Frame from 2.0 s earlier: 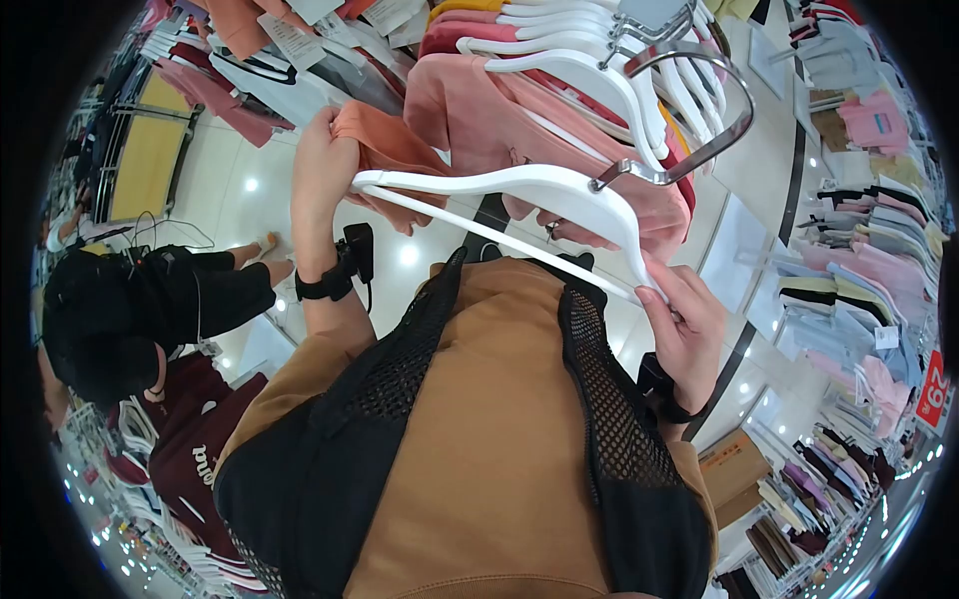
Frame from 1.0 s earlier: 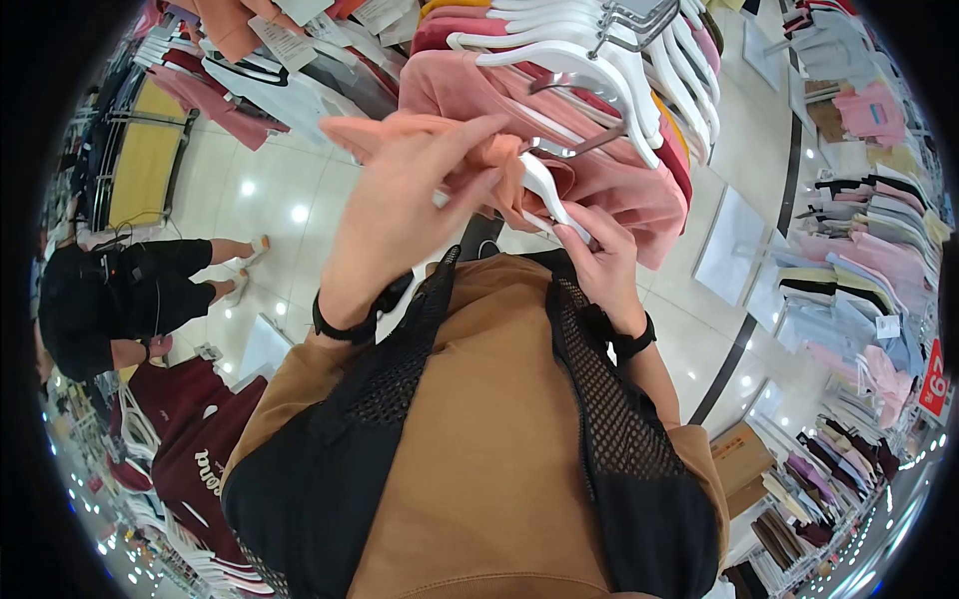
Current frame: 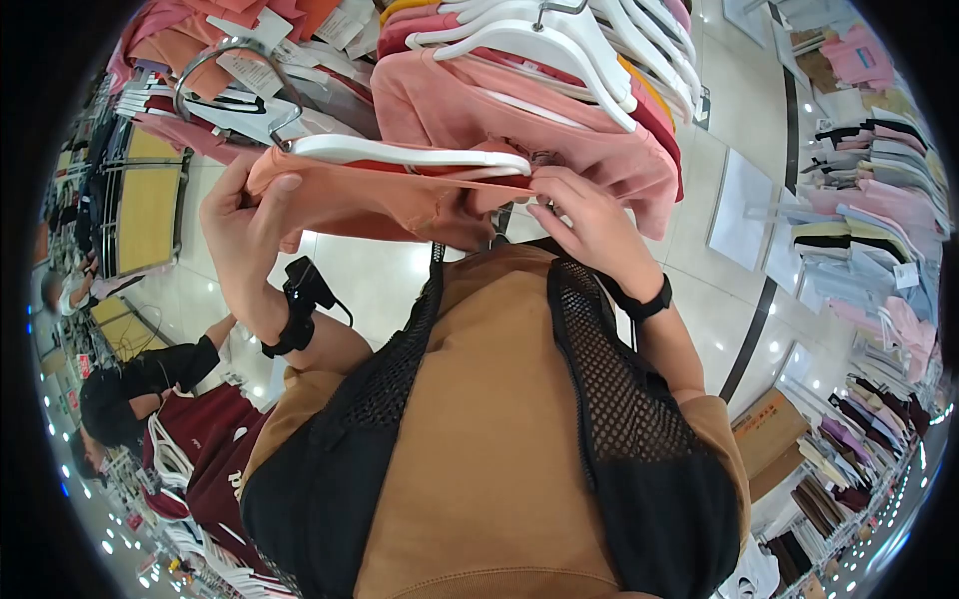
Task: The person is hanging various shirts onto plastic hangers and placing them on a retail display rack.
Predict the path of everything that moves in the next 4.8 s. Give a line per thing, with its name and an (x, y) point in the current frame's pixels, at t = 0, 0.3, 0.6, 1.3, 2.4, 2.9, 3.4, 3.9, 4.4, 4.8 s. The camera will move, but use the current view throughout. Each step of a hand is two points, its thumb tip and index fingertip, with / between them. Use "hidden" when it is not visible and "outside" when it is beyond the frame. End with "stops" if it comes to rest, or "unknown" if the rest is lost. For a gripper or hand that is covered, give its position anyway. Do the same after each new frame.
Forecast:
salmon orange shirt: (390, 205) (425, 196) (453, 184) (471, 201) (511, 222) (517, 214) (506, 207) (483, 211) stops
white plastic hanger: (322, 148) (404, 158) (481, 158) (505, 170) (537, 197) (527, 185) (552, 179) (529, 183) (557, 159) (529, 168)
left hand: (293, 159)/(280, 151) (365, 173)/(358, 164) (437, 163)/(425, 145) (413, 161)/(402, 158) (489, 203)/(459, 192) (460, 176)/(435, 173) (448, 184)/(429, 160) (407, 202)/(406, 167) (401, 191)/(392, 173) (401, 178)/(395, 157)
right hand: (533, 210)/(535, 188) (538, 206)/(550, 197) (497, 211)/(513, 201) (540, 194)/(537, 161) (564, 217)/(565, 185) (587, 218)/(591, 201) (580, 204)/(590, 210) (561, 207)/(576, 212) (582, 188)/(592, 187) (574, 194)/(588, 194)

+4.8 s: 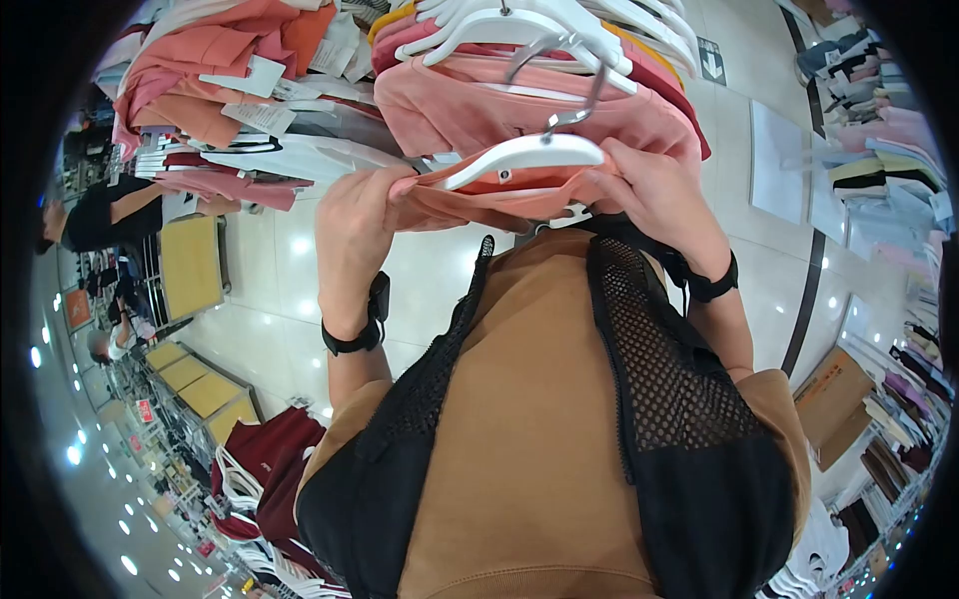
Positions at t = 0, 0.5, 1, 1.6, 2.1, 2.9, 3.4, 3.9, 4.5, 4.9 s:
salmon orange shirt: (502, 207) (516, 213) (498, 219) (490, 188) (503, 167) (529, 165) (515, 147) (525, 150) (561, 148) (563, 151)
white plastic hanger: (539, 151) (523, 160) (527, 178) (534, 143) (579, 100) (560, 81) (506, 34) (511, 43) (509, 35) (509, 35)
left hand: (417, 185)/(408, 167) (471, 191)/(451, 185) (481, 181)/(455, 169) (414, 128)/(428, 149) (338, 102)/(353, 127) (472, 11)/outside (457, 7)/(457, 15) (470, 42)/(462, 33) (459, 67)/(440, 43) (427, 116)/(412, 108)
right hand: (591, 169)/(606, 167) (574, 178)/(597, 179) (577, 194)/(578, 169) (581, 164)/(585, 142) (616, 120)/(625, 98) (609, 113)/(618, 86) (557, 59)/(568, 37) (586, 88)/(595, 48) (673, 173)/(694, 114) (700, 112)/(708, 72)

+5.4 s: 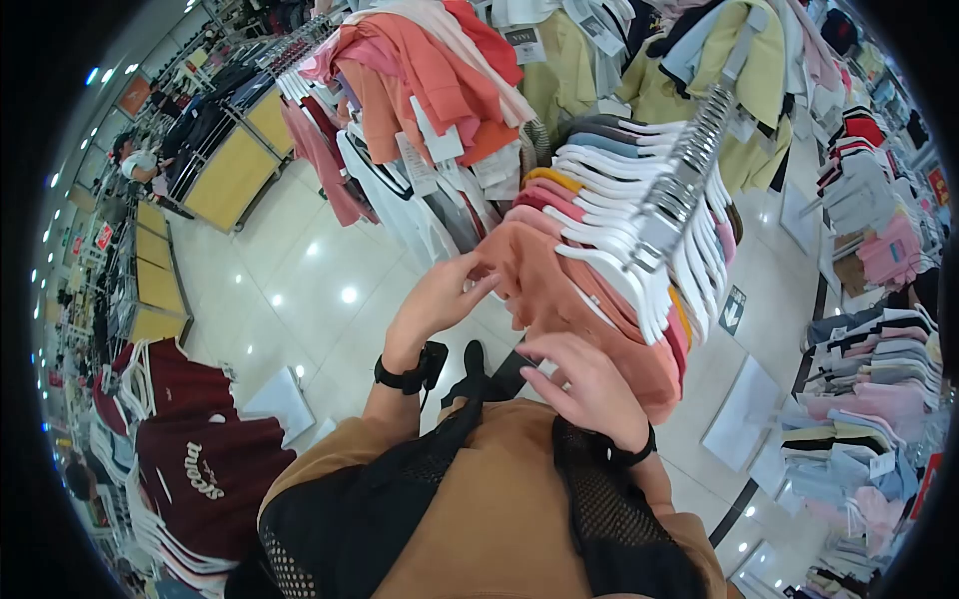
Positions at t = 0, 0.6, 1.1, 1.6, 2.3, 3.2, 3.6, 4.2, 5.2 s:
pale pink shirt: (450, 33) (450, 33) (384, 24) (431, 116) (327, 183) (487, 297) (505, 335) (512, 349) (507, 389)
left hand: (497, 279)/(489, 271) (392, 210)/(398, 204) (378, 178)/(390, 169) (313, 4)/outside (204, 54)/(236, 20) (427, 299)/(435, 283) (466, 321)/(465, 294) (509, 370)/(512, 349) (502, 349)/(505, 370)
right hand: (533, 379)/(532, 357) (451, 21)/(469, 6) outside (343, 71)/(342, 30) (388, 234)/(375, 200) (514, 346)/(516, 311) (538, 367)/(540, 346) (526, 389)/(531, 353) (538, 375)/(529, 377)

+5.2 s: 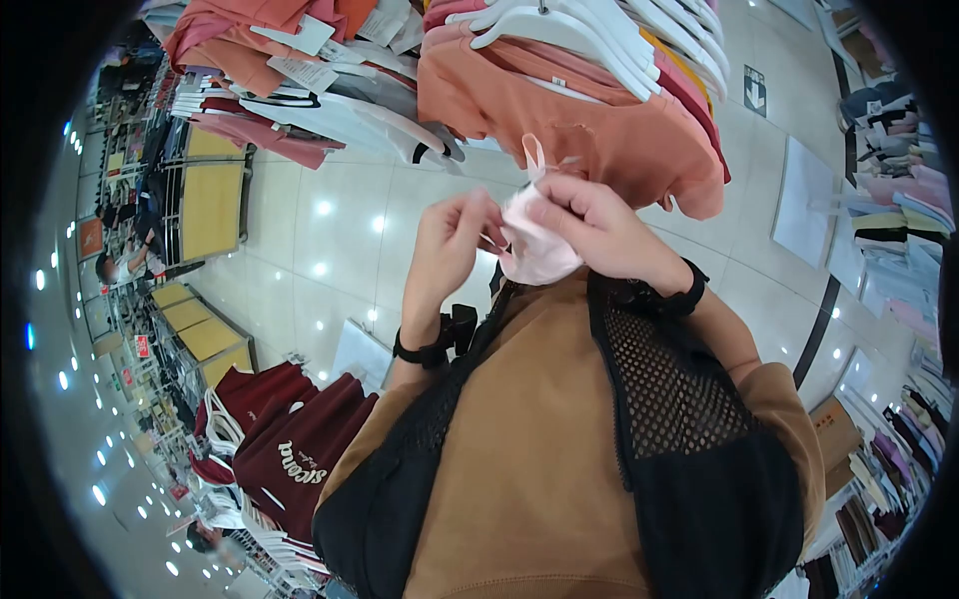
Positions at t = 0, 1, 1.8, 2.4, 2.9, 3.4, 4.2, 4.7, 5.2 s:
pale pink shirt: (536, 237) (569, 255) (464, 196) (459, 223) (447, 209) (460, 199) (448, 189) (437, 195) (465, 173)
white plastic hanger: hidden hidden hidden hidden outside outside (701, 256) (511, 222) (504, 169)
left hand: (482, 191)/(501, 215) (562, 245)/(572, 215) (381, 168)/(375, 150) (409, 201)/(402, 185) (384, 170)/(371, 162) (401, 157)/(393, 166) (380, 141)/(402, 148) (381, 152)/(392, 167) (452, 179)/(437, 135)
right hand: (534, 202)/(528, 210) (543, 333)/(559, 328) (579, 254)/(592, 251) (668, 14)/outside (654, 18)/(662, 5) (712, 17)/outside (810, 306)/(818, 279) (600, 255)/(573, 219) (572, 213)/(557, 179)

